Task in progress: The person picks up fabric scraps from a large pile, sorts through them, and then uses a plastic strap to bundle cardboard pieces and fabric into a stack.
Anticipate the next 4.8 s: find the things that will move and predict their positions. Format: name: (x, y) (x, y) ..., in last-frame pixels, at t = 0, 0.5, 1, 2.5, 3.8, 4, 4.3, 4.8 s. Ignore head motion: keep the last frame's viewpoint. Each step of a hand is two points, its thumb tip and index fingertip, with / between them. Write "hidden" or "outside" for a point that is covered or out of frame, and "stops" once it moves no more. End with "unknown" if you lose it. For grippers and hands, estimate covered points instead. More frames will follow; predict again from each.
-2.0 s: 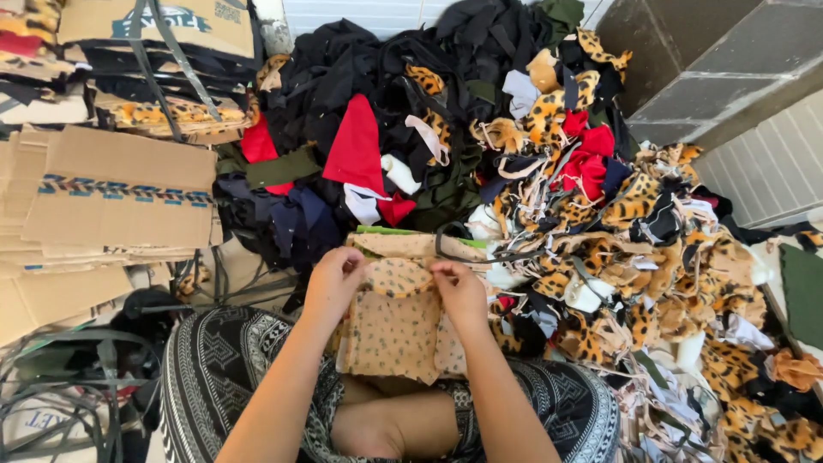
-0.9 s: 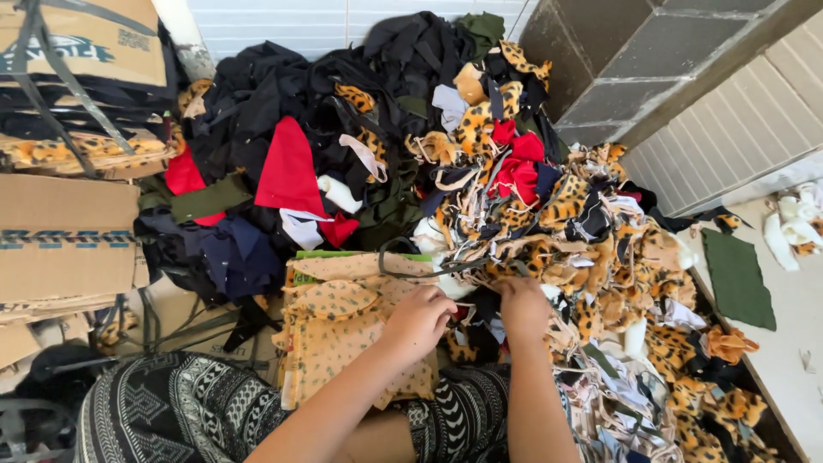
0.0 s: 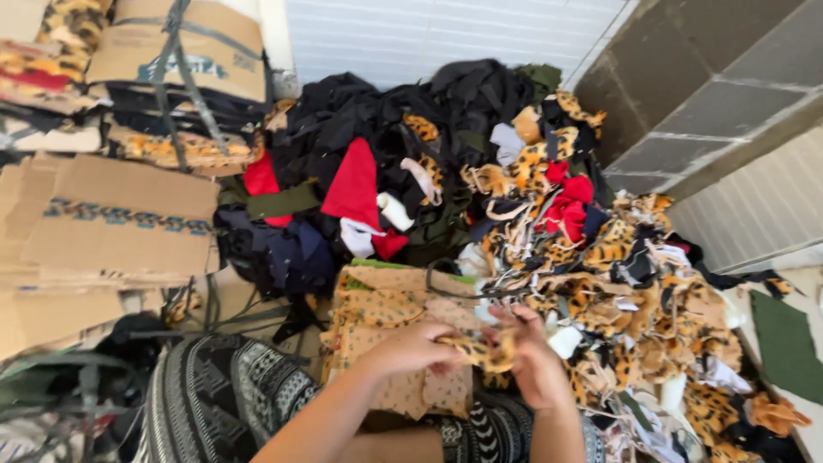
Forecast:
dark plastic strap: (450, 292) (454, 285) (493, 281) (493, 281) (487, 280) (476, 273) (450, 243) (506, 224)
oblong leopard-print fabric scrap: (478, 350) (403, 320) (419, 283) (410, 282) (379, 281) stops
left hand: (465, 357)/(465, 351) (409, 315)/(375, 324) (428, 275)/(411, 276) (383, 268)/(376, 262) (451, 284)/(453, 276) (439, 268)/(437, 265) (410, 237)/(407, 235) (480, 230)/(489, 229)
right hand: (508, 344)/(514, 312) (441, 291)/(448, 285) (427, 297)/(430, 262) (448, 283)/(451, 282) (508, 311)/(505, 290) (498, 299)/(497, 287) (490, 278)/(491, 264) (558, 257)/(569, 243)

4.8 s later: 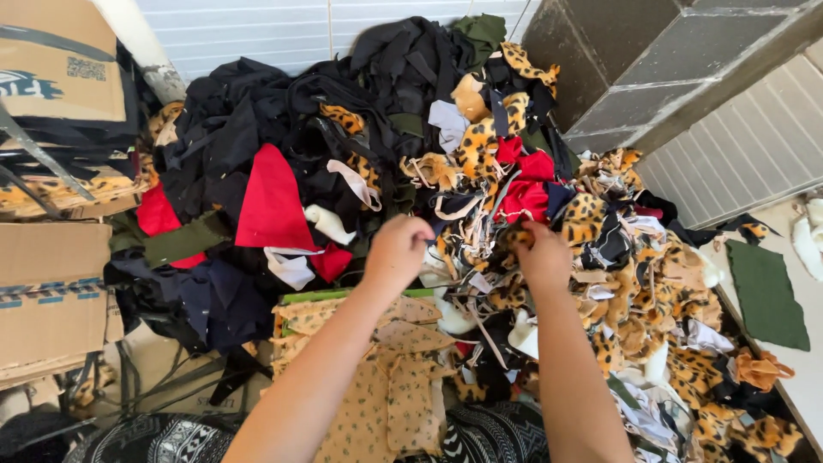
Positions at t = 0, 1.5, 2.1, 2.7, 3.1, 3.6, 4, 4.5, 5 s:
leopard-print fabric strip: (517, 240) (380, 353) (416, 342) (415, 356) (414, 352) (410, 337) stops
crumpled leopard-print fabric scrap: hidden hidden hidden hidden hidden (552, 287) (567, 277) (566, 307) (552, 275)
left hand: (420, 242)/(429, 240) (355, 366)/(346, 346) (398, 302)/(408, 315) (421, 320)/(426, 324) (409, 319)/(416, 319) (510, 339)/(511, 341) (513, 340)/(516, 343) (518, 343)/(522, 343) (516, 351)/(528, 337)
right hand: (516, 247)/(525, 229) (414, 347)/(418, 338) (424, 362)/(414, 384) (423, 368)/(442, 379) (417, 372)/(419, 357) (539, 305)/(546, 305) (603, 287)/(603, 292) (587, 325)/(589, 321) (550, 284)/(562, 280)

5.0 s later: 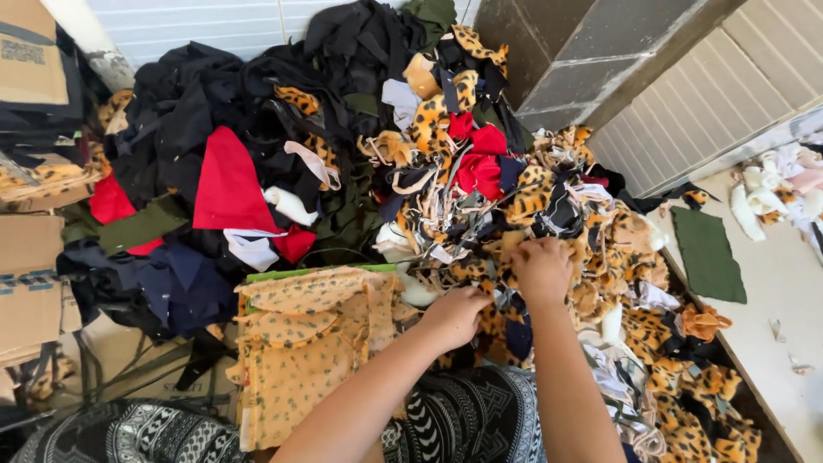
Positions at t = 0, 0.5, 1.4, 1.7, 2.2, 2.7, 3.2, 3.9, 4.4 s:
oval leopard-print fabric scrap: (529, 195) (528, 198) (517, 282) (487, 272) (429, 297) (318, 331) (332, 328) (319, 326) (319, 326)
left hand: (479, 314)/(491, 301) (485, 288)/(495, 280) (503, 288)/(507, 276) (476, 263)/(474, 260) (427, 287)/(421, 294) (311, 298)/(299, 286) (290, 317)/(282, 304) (379, 331)/(381, 317) (474, 317)/(472, 305)
right hand: (512, 254)/(524, 250) (522, 234)/(524, 220) (527, 280)/(526, 256) (547, 301)/(532, 290) (441, 278)/(440, 276) (326, 332)/(332, 301) (382, 305)/(393, 296) (381, 328)/(378, 312) (498, 316)/(502, 313)

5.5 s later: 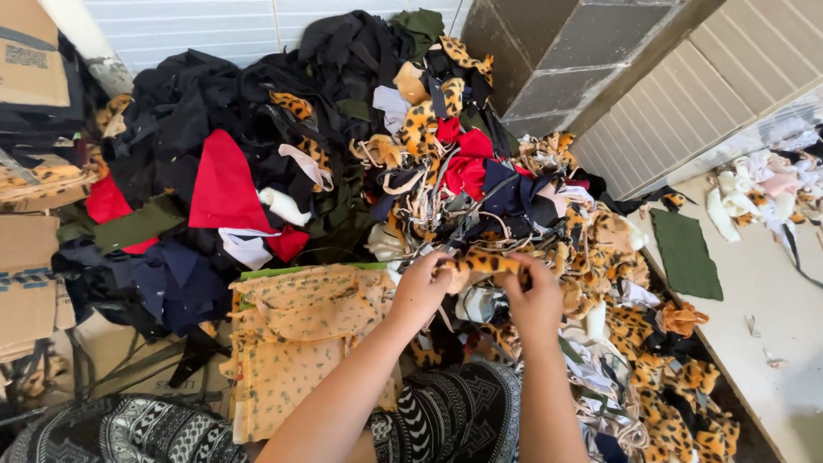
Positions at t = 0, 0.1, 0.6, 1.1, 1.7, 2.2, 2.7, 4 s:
notched leopard-print fabric scrap: (481, 266) (480, 273) (440, 292) (317, 358) (315, 376) (286, 373) stops
wide leopard-print fabric scrap: hidden hidden hidden hidden hidden (422, 351) (430, 333) (472, 331)
left hand: (455, 275)/(456, 263) (450, 267)/(444, 255) (412, 273)/(419, 265) (259, 355)/(258, 355) (274, 373)/(290, 351) (402, 339)/(404, 333) (406, 322)/(413, 319) (461, 325)/(453, 302)
right hand: (500, 277)/(504, 259) (514, 273)/(520, 255) (498, 275)/(452, 269) (364, 352)/(353, 345) (359, 366)/(350, 354) (434, 344)/(428, 344) (455, 336)/(458, 336) (480, 338)/(490, 328)

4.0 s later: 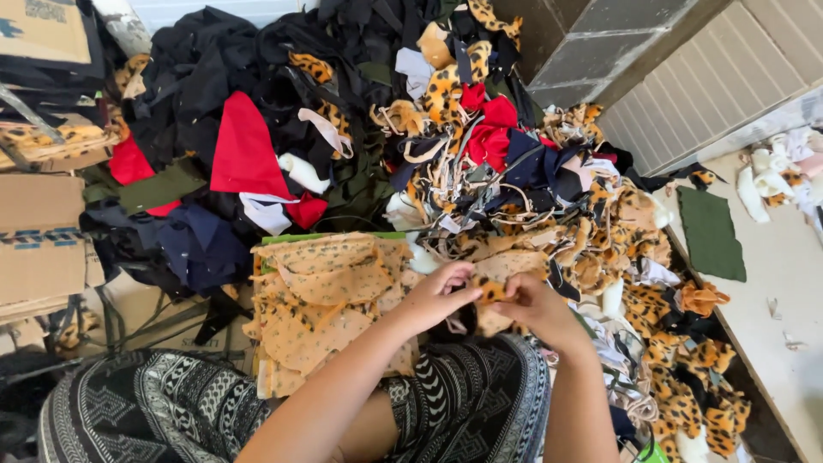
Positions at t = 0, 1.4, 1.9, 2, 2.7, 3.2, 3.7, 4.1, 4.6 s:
wide leopard-print fabric scrap: (494, 300) (327, 340) (326, 328) (330, 331) (309, 330) stops
large leopard-print fabric scrap: (512, 266) (512, 266) (512, 266) (512, 266) (504, 267) (484, 248) stops
small leopard-print fabric strip: hidden hidden hidden hidden hidden (529, 320) (540, 286) (494, 259) (440, 263)
left hand: (483, 294)/(474, 271) (285, 330)/(285, 324) (284, 324)/(263, 309) (287, 327)/(272, 317) (455, 306)/(447, 313) (511, 298)/(512, 299) (536, 280)/(535, 286) (497, 266)/(482, 265) (423, 249)/(412, 242)
right hand: (500, 308)/(509, 299) (374, 344)/(375, 337) (372, 334)/(377, 331) (370, 336)/(376, 331) (530, 269)/(530, 258) (517, 324)/(529, 332) (545, 301)/(548, 297) (524, 285)/(538, 276) (472, 282)/(474, 275)

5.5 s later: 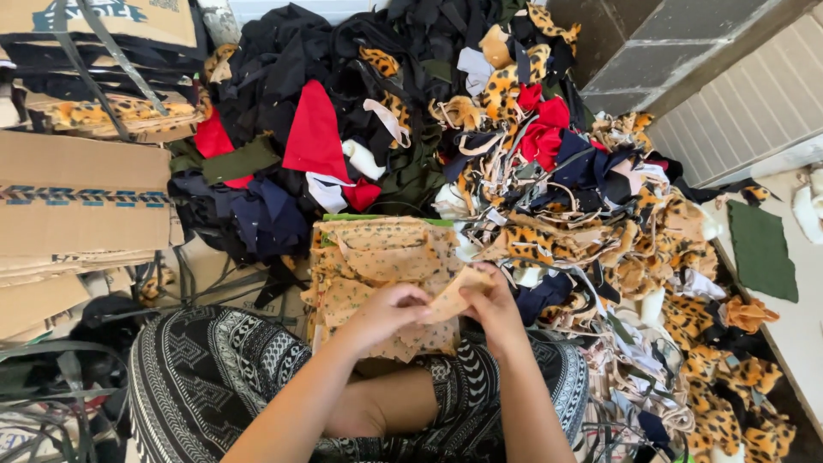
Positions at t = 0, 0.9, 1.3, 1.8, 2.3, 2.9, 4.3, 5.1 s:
small leopard-print fabric strip: (453, 296) (418, 299) (387, 302) (387, 302) (387, 302) (387, 302) (387, 302) hidden
round leopard-print fabric patch: hidden hidden hidden (606, 287) (557, 281) (529, 276) (535, 272) (535, 272)
small leopard-print fabric scrap: hidden hidden hidden hidden hidden (622, 279) (473, 295) (392, 319)
left hand: (433, 310)/(429, 302) (405, 291)/(402, 285) (523, 312)/(523, 310) (546, 293)/(546, 293) (566, 270)/(557, 270) (586, 293)/(597, 292) (461, 278)/(459, 273) (409, 343)/(406, 277)
right hand: (462, 289)/(475, 264) (446, 302)/(440, 296) (582, 307)/(583, 303) (626, 281)/(629, 286) (639, 281)/(618, 276) (595, 285)/(615, 290) (489, 289)/(491, 298) (405, 305)/(401, 296)

